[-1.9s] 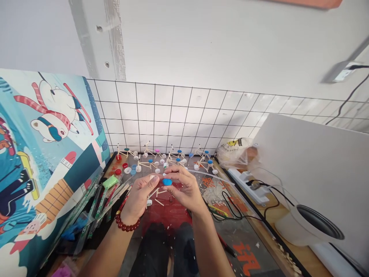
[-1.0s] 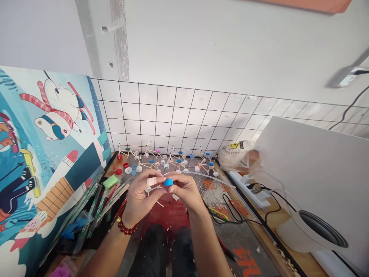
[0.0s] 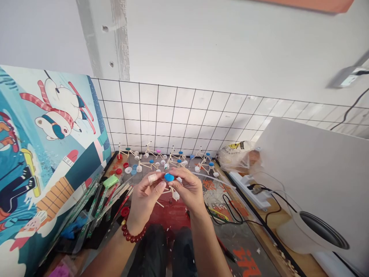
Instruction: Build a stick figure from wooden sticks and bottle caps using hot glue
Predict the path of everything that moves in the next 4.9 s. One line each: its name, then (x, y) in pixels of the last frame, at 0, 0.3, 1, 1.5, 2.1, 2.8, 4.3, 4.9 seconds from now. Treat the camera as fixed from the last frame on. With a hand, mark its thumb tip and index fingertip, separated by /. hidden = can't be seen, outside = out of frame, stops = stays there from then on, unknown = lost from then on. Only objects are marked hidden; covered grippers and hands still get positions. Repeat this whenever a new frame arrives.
blue bottle cap: (169, 178) (166, 182) (166, 184) (164, 183) (169, 182) (171, 181) (169, 185) (168, 180)
left hand: (165, 184)/(165, 174) (167, 183)/(168, 179) (168, 184)/(169, 183) (168, 183)/(169, 184) (158, 180)/(159, 176) (167, 193)/(169, 177) (162, 186)/(165, 184) (160, 180)/(163, 174)
right hand: (169, 183)/(169, 174) (164, 186)/(163, 174) (167, 184)/(161, 179) (166, 186)/(160, 180) (165, 188)/(165, 177) (167, 185)/(167, 177) (164, 190)/(163, 180) (165, 182)/(164, 175)

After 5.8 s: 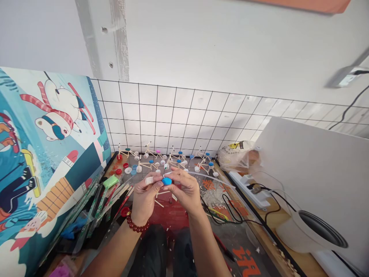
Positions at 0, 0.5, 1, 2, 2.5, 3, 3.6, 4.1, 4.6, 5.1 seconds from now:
left hand: (163, 183)/(160, 180) (161, 179)/(162, 179) (165, 180)/(164, 180) (163, 183)/(162, 176) (163, 184)/(161, 182) (159, 181)/(160, 179) (163, 186)/(164, 175) (166, 185)/(165, 175) (166, 184)/(167, 184) (167, 183)/(167, 185)

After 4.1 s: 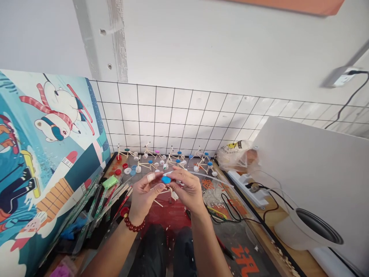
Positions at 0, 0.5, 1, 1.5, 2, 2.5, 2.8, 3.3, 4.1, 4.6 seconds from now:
small white craft knife: (168, 174) (166, 174) (165, 174) (169, 176) (173, 178) (177, 180) stops
left hand: (165, 185)/(163, 175) (165, 183)/(166, 183) (166, 183)/(166, 185) (164, 182)/(164, 175) (162, 182)/(162, 175) (160, 178)/(161, 174) (164, 180)/(163, 178) (162, 178)/(163, 186) (161, 179)/(159, 177) (162, 181)/(161, 177)

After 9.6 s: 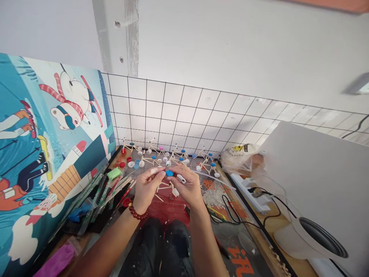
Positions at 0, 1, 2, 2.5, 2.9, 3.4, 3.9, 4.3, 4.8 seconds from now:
left hand: (165, 173)/(165, 169) (166, 177)/(168, 174) (165, 174)/(166, 169) (168, 180)/(167, 172) (168, 180)/(169, 173) (167, 178)/(167, 172) (166, 177)/(167, 171) stops

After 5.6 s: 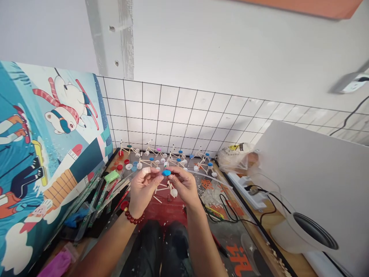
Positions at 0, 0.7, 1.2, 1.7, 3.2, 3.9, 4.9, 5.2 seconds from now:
left hand: (163, 177)/(159, 172) (165, 178)/(164, 172) (164, 178)/(165, 174) (169, 181)/(169, 177) (162, 179)/(164, 176) (165, 179)/(164, 170) (168, 180)/(167, 179) (168, 179)/(167, 178)

